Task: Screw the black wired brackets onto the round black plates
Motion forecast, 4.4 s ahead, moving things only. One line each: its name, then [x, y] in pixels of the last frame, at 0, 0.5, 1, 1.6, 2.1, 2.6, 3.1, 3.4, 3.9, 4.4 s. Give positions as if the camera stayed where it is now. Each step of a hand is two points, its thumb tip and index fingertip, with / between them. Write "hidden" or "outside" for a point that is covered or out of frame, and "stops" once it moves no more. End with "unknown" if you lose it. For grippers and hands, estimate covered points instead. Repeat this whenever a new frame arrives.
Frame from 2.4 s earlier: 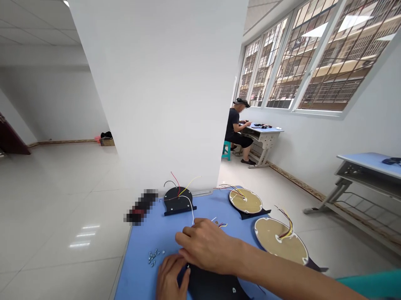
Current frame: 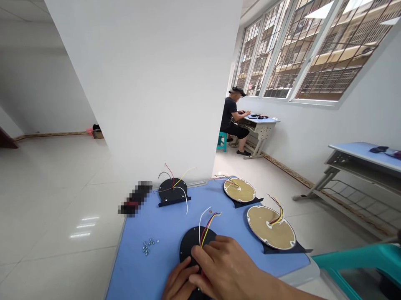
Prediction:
red-handled screwdriver: hidden hidden hidden [200, 278] [231, 248] [247, 252] [240, 252] [235, 260] [235, 258] hidden
round black plate with flat flange: hidden hidden [194, 251] [196, 251] [206, 262] [208, 260] [206, 252] stops
right hand: [193, 271]/[199, 269] [191, 277]/[199, 269] [194, 295]/[191, 282] [203, 286]/[195, 282] [229, 249]/[222, 254] [246, 250]/[242, 255] [240, 254]/[233, 256] [227, 252]/[232, 256] [236, 267]/[233, 262] [229, 247]/[230, 251]

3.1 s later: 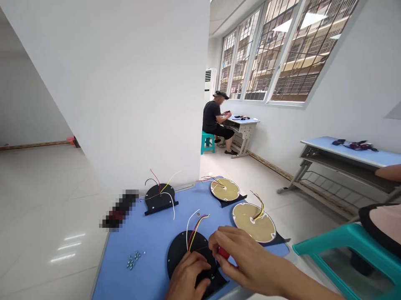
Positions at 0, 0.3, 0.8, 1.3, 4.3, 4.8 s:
red-handled screwdriver: [222, 253] [219, 262] [219, 259] hidden [262, 242] hidden
round black plate with flat flange: [191, 258] [191, 259] [190, 259] [191, 259] [221, 220] [233, 188]
left hand: [203, 284]/[214, 271] [204, 289]/[218, 274] [204, 294]/[216, 264] [209, 285]/[218, 266] unknown
right hand: [223, 255]/[216, 258] [211, 255]/[217, 258] [220, 269]/[217, 264] [213, 249]/[214, 254] [244, 232]/[242, 233] [247, 193]/[242, 194]

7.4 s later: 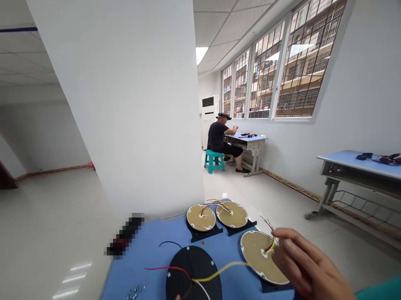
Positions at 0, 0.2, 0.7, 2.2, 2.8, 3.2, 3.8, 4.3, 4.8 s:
red-handled screwdriver: hidden [234, 258] [196, 244] [198, 245] [197, 250] [195, 249] [194, 261] [194, 257] [196, 242]
round black plate with splayed wires: [182, 258] [201, 297] [194, 297] [196, 293] [195, 295] [194, 297] outside outside outside
right hand: [279, 237]/[265, 234] [224, 215]/[219, 216] [188, 218]/[186, 219] [194, 226]/[186, 228] [194, 251]/[192, 244] [190, 248]/[194, 241] [188, 249]/[185, 245] [194, 249]/[183, 246] [198, 237]/[190, 239]

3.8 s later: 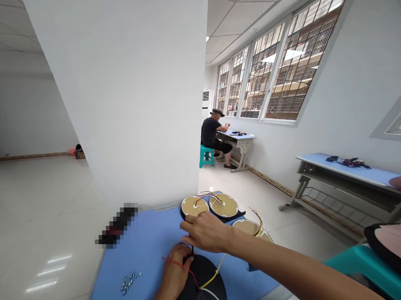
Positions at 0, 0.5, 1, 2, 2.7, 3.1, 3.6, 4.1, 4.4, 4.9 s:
red-handled screwdriver: [193, 247] [193, 244] [200, 229] hidden hidden hidden hidden hidden hidden hidden
round black plate with splayed wires: [200, 282] [202, 282] [198, 287] outside outside outside [195, 299] outside outside [198, 299]
left hand: [189, 258]/[194, 257] [188, 256]/[194, 257] [162, 267]/[166, 272] outside/[177, 276] outside/[178, 281] outside/[177, 279] [172, 288]/[178, 281] [173, 285]/[178, 283] [173, 284]/[178, 282] [174, 281]/[176, 274]
right hand: [187, 236]/[184, 233] [193, 236]/[182, 234] [202, 225]/[195, 226] [176, 262]/[165, 262] [165, 279]/[168, 266] [172, 280]/[168, 269] [164, 282]/[170, 266] [168, 282]/[165, 271] [168, 278]/[164, 269] [167, 273]/[164, 265]

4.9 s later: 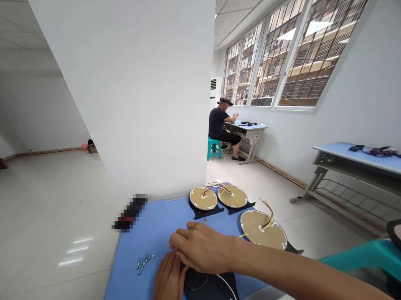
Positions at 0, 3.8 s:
round black plate with splayed wires: [208, 280] [196, 277]
left hand: [183, 263]/[186, 257] outside/[205, 295]
right hand: [177, 256]/[174, 249] outside/[201, 285]

